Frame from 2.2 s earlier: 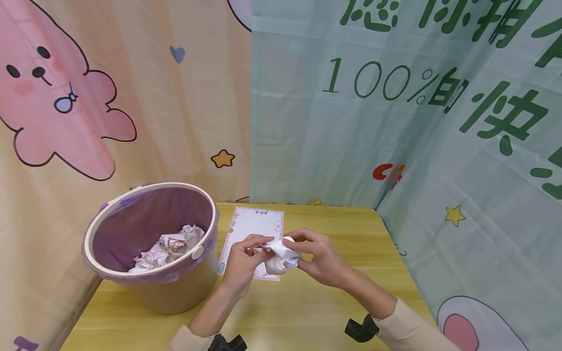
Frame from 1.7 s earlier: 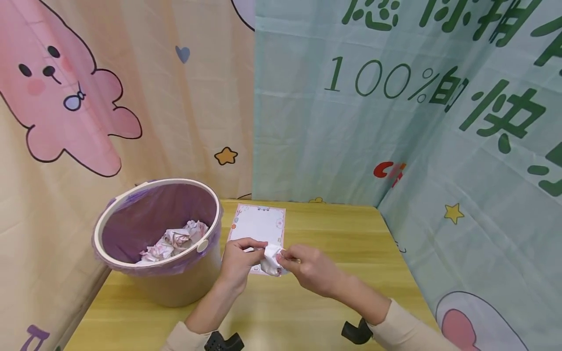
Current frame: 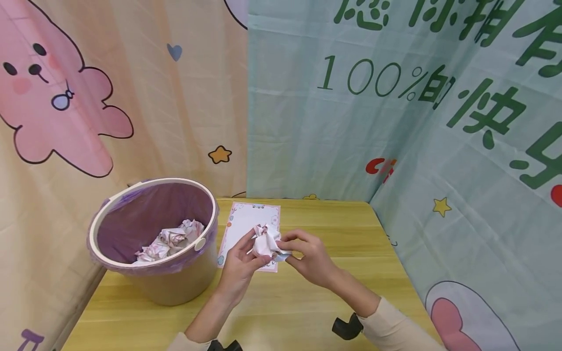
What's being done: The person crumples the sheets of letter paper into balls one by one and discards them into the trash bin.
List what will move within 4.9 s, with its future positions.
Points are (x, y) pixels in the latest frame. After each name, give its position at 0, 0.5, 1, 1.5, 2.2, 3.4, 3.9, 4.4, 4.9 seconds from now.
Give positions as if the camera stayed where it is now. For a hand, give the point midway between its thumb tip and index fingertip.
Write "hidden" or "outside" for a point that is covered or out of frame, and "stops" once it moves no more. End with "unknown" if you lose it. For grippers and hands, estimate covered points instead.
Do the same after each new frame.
crumpled letter paper ball: (269, 243) (269, 246) (278, 246) (278, 241) (278, 244) (280, 233) (278, 235) (271, 239) (270, 243)
left hand: (262, 243) (266, 242) (272, 250) (270, 237) (268, 244) (271, 228) (276, 234) (266, 232) (260, 234)
right hand: (276, 253) (274, 253) (280, 254) (282, 248) (279, 245) (282, 240) (280, 243) (272, 247) (275, 257)

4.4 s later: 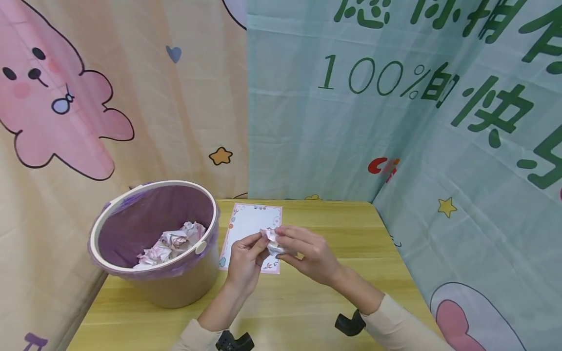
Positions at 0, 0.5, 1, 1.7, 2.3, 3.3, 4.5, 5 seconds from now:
crumpled letter paper ball: (273, 242) (272, 246) (270, 249) (266, 251) (263, 248) (264, 250) (273, 243) (270, 247)
left hand: (268, 235) (262, 237) (263, 245) (259, 245) (256, 240) (256, 242) (268, 245) (265, 246)
right hand: (274, 250) (277, 260) (276, 261) (270, 269) (269, 249) (264, 253) (274, 246) (269, 250)

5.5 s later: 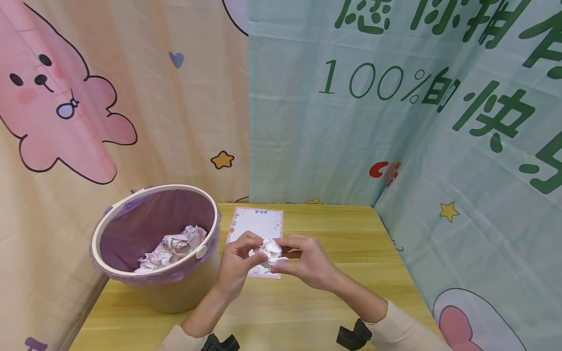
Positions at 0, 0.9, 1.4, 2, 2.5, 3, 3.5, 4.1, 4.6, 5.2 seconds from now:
crumpled letter paper ball: (269, 253) (271, 259) (275, 262) (276, 271) (275, 264) (272, 260) (272, 259) (274, 263) (271, 254) (268, 256)
left hand: (265, 251) (267, 253) (269, 266) (266, 277) (270, 268) (265, 266) (264, 264) (265, 269) (267, 256) (263, 257)
right hand: (269, 257) (270, 262) (277, 262) (275, 270) (275, 260) (275, 256) (271, 265) (272, 267) (273, 251) (269, 258)

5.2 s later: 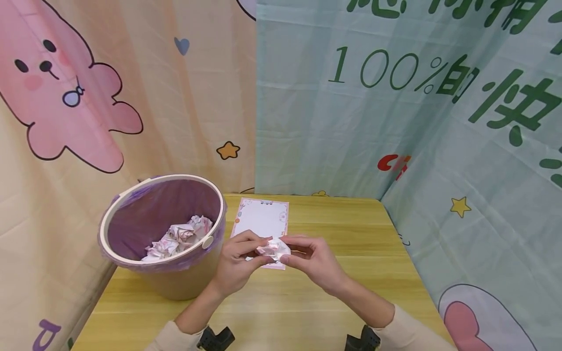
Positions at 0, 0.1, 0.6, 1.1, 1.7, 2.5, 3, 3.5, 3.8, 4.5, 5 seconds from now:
crumpled letter paper ball: (274, 250) (275, 249) (276, 248) (274, 247) (278, 257) (279, 259) (281, 256) (282, 253) (280, 250) (282, 259) (286, 249)
left hand: (269, 251) (270, 251) (270, 249) (271, 248) (274, 257) (282, 264) (280, 260) (278, 256) (276, 250) (286, 265) (279, 256)
right hand: (275, 252) (277, 249) (281, 252) (277, 250) (279, 259) (283, 260) (279, 261) (280, 253) (280, 251) (287, 258) (284, 250)

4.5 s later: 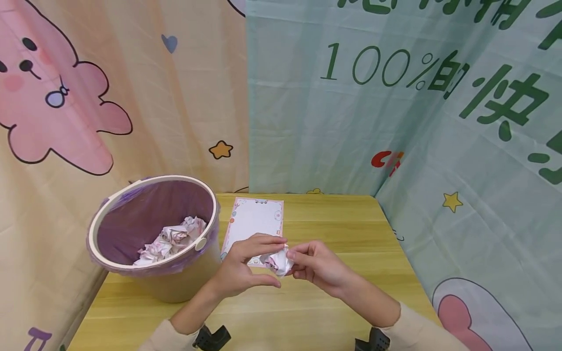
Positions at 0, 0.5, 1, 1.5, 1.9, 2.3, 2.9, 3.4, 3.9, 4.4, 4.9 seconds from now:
crumpled letter paper ball: (277, 260) (281, 250) (287, 243) (297, 223) (281, 203) (256, 192) (223, 181) (184, 185) (157, 197) (150, 232) (150, 232)
left hand: (280, 267) (273, 257) (283, 241) (282, 216) (257, 197) (192, 184) (107, 207) (84, 241) (85, 242) (86, 241) (90, 233)
right hand: (281, 260) (279, 251) (291, 242) (303, 222) (288, 202) (261, 189) (224, 178) (184, 182) (153, 191) (143, 197) (173, 190)

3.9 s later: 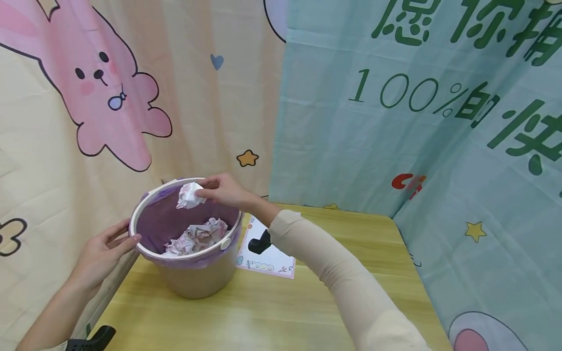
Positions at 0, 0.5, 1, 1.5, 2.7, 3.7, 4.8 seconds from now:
crumpled letter paper ball: (191, 196) (182, 227) stops
left hand: (130, 229) (131, 229) (136, 222) (174, 193) (258, 196) (280, 214) (262, 249)
right hand: (191, 191) (182, 195) (208, 191) (250, 181) (298, 188) (300, 202) (297, 228)

